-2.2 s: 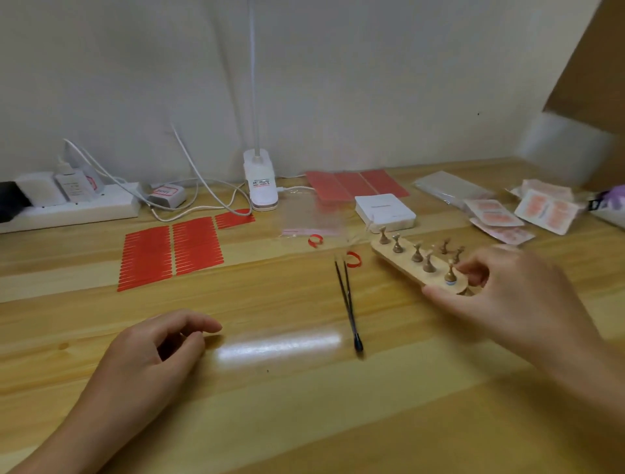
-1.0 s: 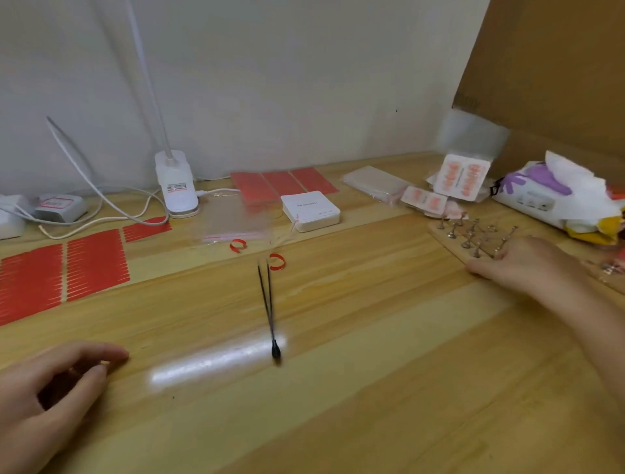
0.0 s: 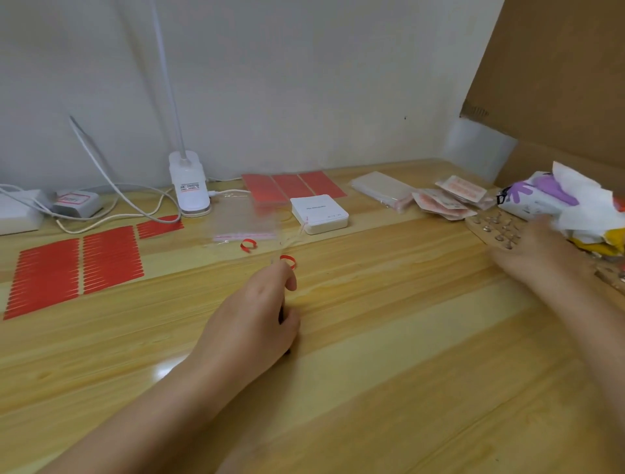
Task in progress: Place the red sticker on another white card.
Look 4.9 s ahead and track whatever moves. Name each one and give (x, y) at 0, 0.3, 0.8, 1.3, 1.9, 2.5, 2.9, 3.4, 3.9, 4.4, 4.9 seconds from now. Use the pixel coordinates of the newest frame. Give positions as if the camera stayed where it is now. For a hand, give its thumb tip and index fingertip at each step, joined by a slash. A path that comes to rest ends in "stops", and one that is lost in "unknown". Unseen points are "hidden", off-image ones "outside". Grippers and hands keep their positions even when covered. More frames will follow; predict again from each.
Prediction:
black tweezers: (283, 313) (265, 305) (215, 279) (144, 312) (130, 311) (154, 306) (165, 300) (138, 301) (95, 305) (18, 320) (44, 309)
left hand: (292, 302)/(294, 289) (266, 306)/(268, 299) (73, 315)/(76, 327) outside outside outside outside outside outside outside outside
right hand: (494, 248)/(535, 221) (298, 297)/(271, 268) (136, 252)/(145, 266) (57, 313)/(87, 313) (50, 313)/(73, 319) (48, 307)/(82, 307) (64, 294)/(92, 298) (46, 292)/(74, 300) outside/(32, 299) outside outside

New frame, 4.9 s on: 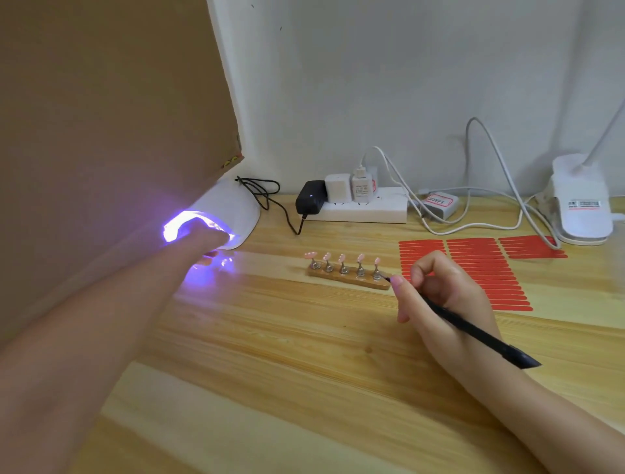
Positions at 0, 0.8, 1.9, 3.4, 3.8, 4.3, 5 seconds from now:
black tweezers: (459, 322) (468, 322) outside outside outside outside outside
wooden stand with pink nail tips: (206, 256) (273, 303) (332, 284) (344, 281) stops
left hand: (223, 238)/(218, 238) (274, 331)/(251, 338) (327, 292)/(320, 223) outside outside outside outside
right hand: (390, 276)/(412, 293) (405, 277)/(423, 294) (610, 192)/outside outside outside outside outside

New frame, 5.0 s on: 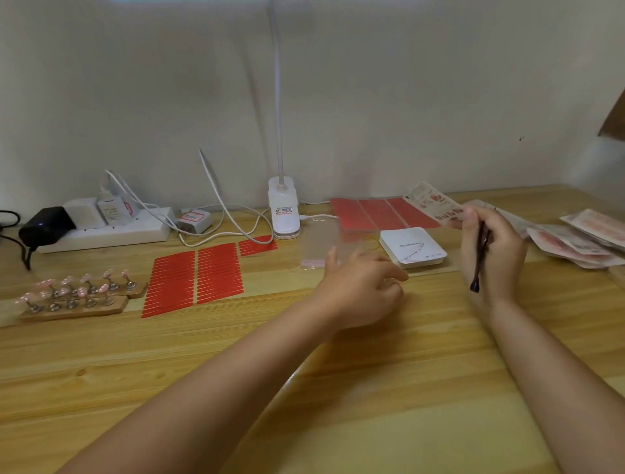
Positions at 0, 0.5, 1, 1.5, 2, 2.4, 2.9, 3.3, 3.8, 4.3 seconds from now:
black tweezers: (481, 254) (512, 244) (446, 233) (439, 233) (340, 303) (310, 345) (312, 343) (314, 336) (323, 324) (302, 245)
white Handmade Nail card: (434, 203) (437, 199) (377, 233) (368, 250) (281, 334) (261, 363) (260, 373) stops
sheet of red sticker strips: (208, 274) (208, 274) (208, 274) (208, 274) (208, 274) (208, 274) (201, 276) (188, 290) (169, 293) (153, 295)
left hand: (396, 277)/(407, 272) (378, 264)/(376, 278) (351, 255)/(359, 244) (326, 226)/(343, 245) (254, 328)/(235, 352) (229, 359)/(215, 333) (222, 307)/(237, 286) (214, 318)/(228, 313) (242, 280)/(245, 261) (243, 280)/(237, 258)
right hand: (469, 208)/(452, 209) (467, 211)/(457, 206) (390, 224)/(394, 210) (379, 229)/(377, 214) (295, 305)/(278, 299) (269, 332)/(250, 332) (272, 321)/(255, 321) (278, 314)/(264, 312) (281, 290)/(264, 288) (256, 227)/(250, 242)

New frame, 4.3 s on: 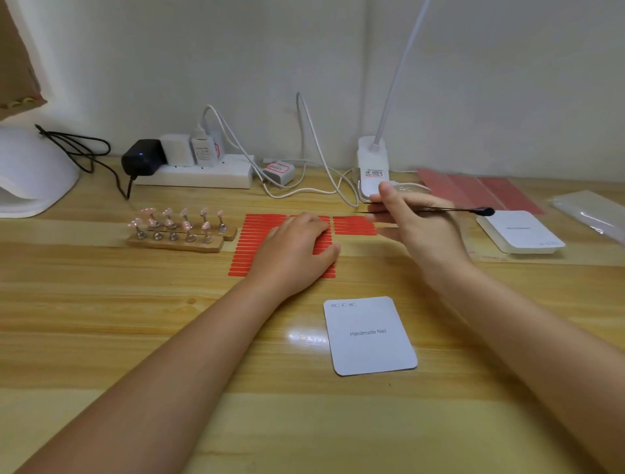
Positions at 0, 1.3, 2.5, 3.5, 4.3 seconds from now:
black tweezers: (428, 209) (378, 251) (541, 188) (506, 321) (469, 357)
red sticker strip: hidden (347, 235) (451, 160) (406, 280) (401, 290)
left hand: (340, 239)/(330, 216) (337, 239)/(331, 215) (339, 233)/(333, 224) (388, 257)/(383, 271) (390, 270)/(380, 286)
right hand: (376, 183)/(367, 199) (343, 239)/(349, 244) (492, 149)/(506, 158) (425, 276)/(443, 285) (408, 300)/(413, 306)

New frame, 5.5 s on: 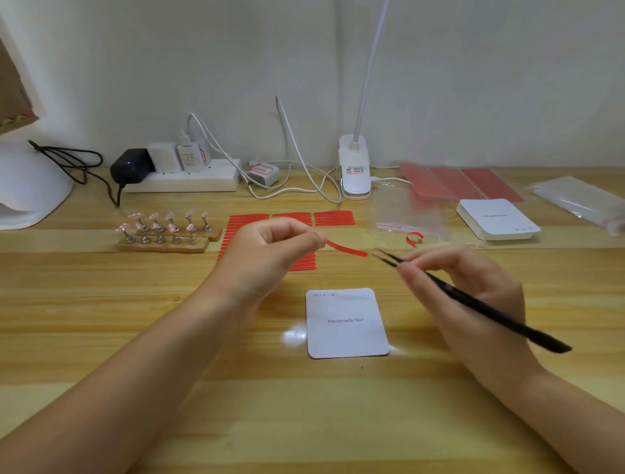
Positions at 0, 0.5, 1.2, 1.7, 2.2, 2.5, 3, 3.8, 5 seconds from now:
black tweezers: (467, 300) (467, 285) (462, 282) (473, 278) (474, 279) (470, 292) (469, 303) (468, 309) (465, 306)
red sticker strip: (346, 249) (350, 251) (353, 254) (356, 249) (350, 277) (344, 291) (344, 301) stops
left hand: (332, 232)/(333, 244) (336, 235)/(332, 254) (338, 235)/(336, 253) (336, 240)/(336, 256) (334, 274)/(325, 283) (320, 288)/(312, 298) (319, 295)/(314, 305) (319, 300)/(311, 311) (325, 306)/(302, 295)
right hand: (389, 267)/(404, 271) (412, 259)/(403, 260) (406, 258)/(403, 263) (420, 251)/(416, 254) (419, 266)/(417, 271) (396, 281)/(410, 290) (392, 289)/(405, 303) stops

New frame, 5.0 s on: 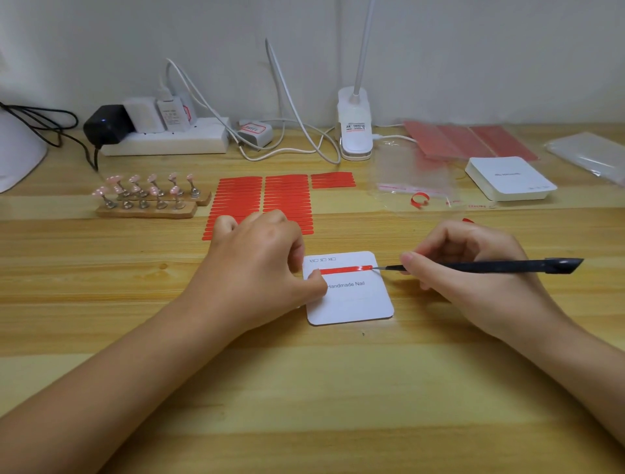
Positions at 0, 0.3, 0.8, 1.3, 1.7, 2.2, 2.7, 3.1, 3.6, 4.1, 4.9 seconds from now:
black tweezers: (478, 267) (479, 267) (503, 249) (464, 299) (475, 291) (465, 285) (445, 297) (442, 307) (446, 302) (455, 293) (471, 268)
white Handmade Nail card: (347, 286) (347, 286) (347, 286) (347, 286) (348, 286) (351, 287) (365, 291) (361, 293) (362, 292) (360, 292) (367, 290)
red sticker strip: (346, 270) (365, 268) (363, 267) (363, 267) (363, 267) (346, 269) (366, 274) (354, 277) stops
left hand: (323, 270)/(298, 260) (316, 279)/(363, 268) (330, 279)/(367, 271) (326, 281)/(365, 274) (326, 278)/(365, 271) (328, 280)/(361, 273) (342, 285)/(366, 282) (325, 282)/(338, 288) (304, 297)/(324, 291) (281, 259)/(302, 243) (116, 226)/(98, 182)
right hand: (396, 256)/(409, 269) (396, 255)/(410, 268) (421, 226)/(432, 240) (387, 267)/(398, 279) (400, 261)/(410, 273) (391, 244)/(386, 243) (386, 260)/(370, 277) (385, 267)/(370, 284) (383, 263)/(381, 284) (389, 258)/(380, 278) (421, 221)/(395, 242)

